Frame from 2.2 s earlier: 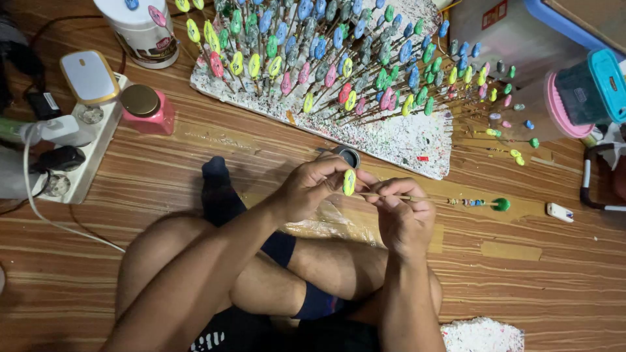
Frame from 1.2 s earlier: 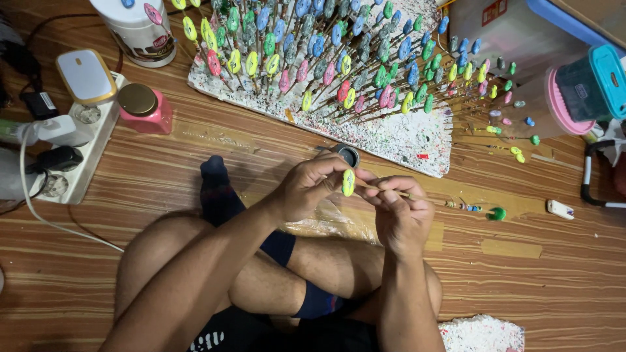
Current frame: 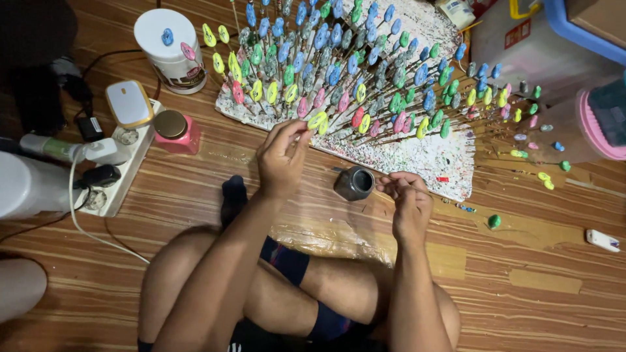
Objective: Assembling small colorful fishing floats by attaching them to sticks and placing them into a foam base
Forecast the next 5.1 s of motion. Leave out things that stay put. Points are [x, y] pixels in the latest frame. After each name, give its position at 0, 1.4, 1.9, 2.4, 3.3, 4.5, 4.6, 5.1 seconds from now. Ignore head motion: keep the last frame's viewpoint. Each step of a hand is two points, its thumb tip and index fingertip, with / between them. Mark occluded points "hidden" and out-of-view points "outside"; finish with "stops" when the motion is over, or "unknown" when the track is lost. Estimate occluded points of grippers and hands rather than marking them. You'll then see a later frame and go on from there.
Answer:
beaded stick with green top: [440, 199] [453, 195] [425, 178] [423, 168] stops
lavender float on a stick: hidden hidden hidden hidden outside outside [554, 335] [426, 222]
left hand: [305, 132]/[305, 123] [312, 130]/[311, 124] [315, 130]/[314, 123] [321, 157]/[311, 159] outside/[534, 341] [494, 317]/[501, 300] [469, 290]/[473, 274] [376, 227]/[384, 211]
right hand: [404, 181]/[393, 176] [423, 178]/[418, 174] [396, 167]/[395, 170] [399, 170]/[399, 170] outside outside/[530, 350] [518, 320]/[516, 314] [400, 225]/[401, 225]

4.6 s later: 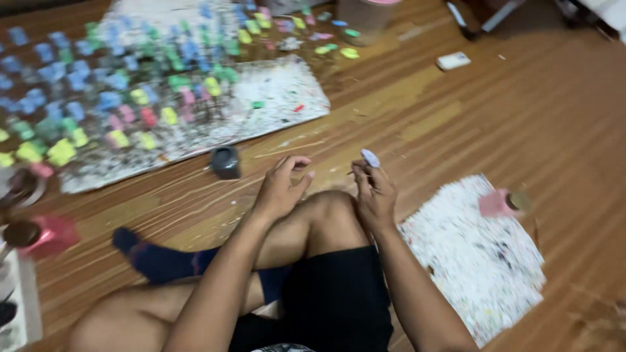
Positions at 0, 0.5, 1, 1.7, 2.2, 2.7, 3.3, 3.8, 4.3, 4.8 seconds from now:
beaded stick with green top: [246, 116] [246, 116] [246, 116] [262, 112] [253, 138] [248, 141] [256, 128] [240, 140] [226, 151] [220, 153]
lavender float on a stick: [370, 158] [224, 155] [142, 155] [134, 152] [135, 154] [132, 154] [131, 155] [122, 163] [111, 170] [111, 173]
left hand: [312, 176]/[309, 163] [199, 187]/[200, 171] [158, 175]/[162, 171] [148, 170]/[159, 165] [150, 170]/[162, 168] [149, 168]/[161, 166] [149, 171]/[161, 166] [143, 173]/[159, 172] [137, 175]/[149, 172] [138, 178]/[152, 176]
right hand: [358, 169]/[356, 166] [228, 172]/[228, 171] [240, 144]/[247, 144] [245, 118]/[243, 124] [233, 150]/[230, 160] [228, 153]/[230, 163] [238, 142]/[231, 146] [218, 143]/[209, 147] [197, 154]/[196, 154] [192, 156]/[189, 154]

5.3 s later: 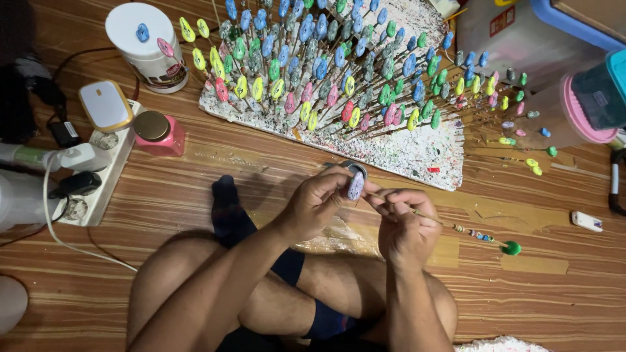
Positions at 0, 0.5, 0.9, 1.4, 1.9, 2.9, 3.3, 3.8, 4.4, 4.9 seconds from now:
beaded stick with green top: [438, 222] [418, 181] [404, 179] [418, 178] [438, 200] [431, 204] [431, 204] [431, 202] [366, 194] [370, 188]
lavender float on a stick: [356, 186] [349, 167] [351, 167] [353, 169] [357, 190] [352, 194] [355, 195] [329, 158] [281, 115] [284, 122]
left hand: [356, 187]/[369, 194] [348, 179]/[358, 181] [353, 177]/[360, 181] [350, 179]/[359, 181] [347, 185]/[357, 186] [352, 189]/[361, 196] [347, 187]/[358, 196] [312, 172]/[320, 165] [267, 131]/[271, 122] [268, 136]/[273, 127]
right hand: [399, 201]/[394, 197] [386, 176]/[381, 176] [372, 178]/[368, 181] [386, 177]/[378, 173] [415, 198]/[406, 194] [392, 204]/[386, 202] [405, 200]/[398, 195] [407, 180]/[395, 173] [338, 179]/[328, 176] [345, 177]/[334, 176]

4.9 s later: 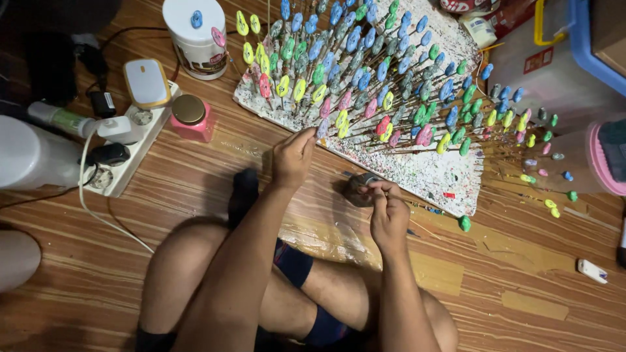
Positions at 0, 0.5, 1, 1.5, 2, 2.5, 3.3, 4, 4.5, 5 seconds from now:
beaded stick with green top: [418, 204] [425, 206] [430, 206] [465, 206] [434, 187] [432, 182] [442, 184] stops
lavender float on a stick: [323, 128] [322, 131] [322, 136] [324, 135] [333, 136] stops
left hand: [309, 139]/[316, 131] [309, 142]/[316, 133] [311, 145]/[317, 135] [316, 144]/[319, 134] [319, 151]/[312, 141] [332, 175]/[322, 177] [512, 330]/[519, 314] outside [529, 351]/[534, 335] [407, 246]/[410, 231]
right hand: [379, 191]/[368, 187] [388, 190]/[377, 188] [394, 190]/[384, 187] [435, 188]/[431, 184] [409, 177]/[403, 183] [405, 181]/[407, 175] outside/[497, 347] outside outside [517, 310]/[516, 290]

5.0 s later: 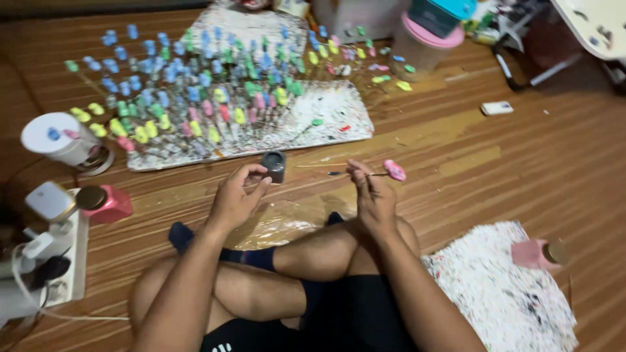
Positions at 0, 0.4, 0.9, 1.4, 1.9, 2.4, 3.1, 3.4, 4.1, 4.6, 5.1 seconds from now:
beaded stick with green top: [304, 131] [304, 131] [304, 131] [301, 131] [304, 155] [301, 155] [296, 154] [308, 146] [294, 149] [289, 156] [289, 156]
pink float on a stick: [393, 171] [251, 155] [138, 104] [142, 84] [142, 92] [132, 95] [126, 97] [126, 103] [64, 114] [58, 116] [66, 120]
left hand: [269, 184]/[265, 173] [255, 179]/[255, 160] [223, 161]/[228, 155] [218, 151]/[227, 146] [219, 151]/[227, 145] [214, 150]/[223, 143] [215, 150]/[225, 145] [212, 150]/[225, 148] [208, 159]/[224, 162] [214, 161]/[223, 169] [215, 161]/[225, 169]
right hand: [357, 172]/[347, 160] [268, 185]/[262, 177] [287, 168]/[286, 160] [285, 134]/[286, 140] [284, 156]/[278, 157] [283, 158]/[279, 157] [279, 158]/[275, 158] [290, 147]/[283, 147] [266, 147]/[261, 142] [259, 154]/[255, 150] [258, 154]/[255, 151]

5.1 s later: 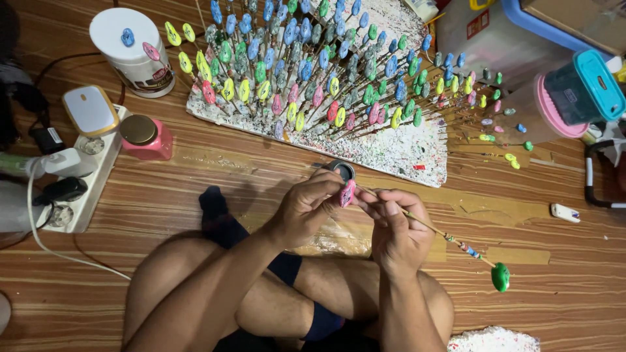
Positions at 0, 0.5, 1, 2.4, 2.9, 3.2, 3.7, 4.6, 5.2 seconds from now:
beaded stick with green top: [430, 228] [430, 231] [404, 180] [437, 197] [429, 200] [428, 200] [427, 200] [435, 198] [383, 185]
pink float on a stick: [347, 193] [346, 192] [339, 162] [352, 173] [347, 181] [345, 181] [345, 181] [344, 168] [266, 119]
left hand: [351, 198]/[351, 206] [350, 197]/[350, 206] [335, 172]/[343, 178] [344, 173]/[356, 177] [346, 178]/[357, 182] [346, 179]/[355, 184] [346, 178]/[354, 184] [334, 171]/[347, 169] [252, 132]/[258, 125]
right hand: [392, 204]/[386, 196] [388, 206]/[382, 203] [374, 176]/[371, 175] [417, 186]/[408, 180] [388, 197]/[384, 194] [385, 197]/[381, 195] [382, 197]/[378, 196] [410, 183]/[396, 178] [345, 176]/[333, 174]

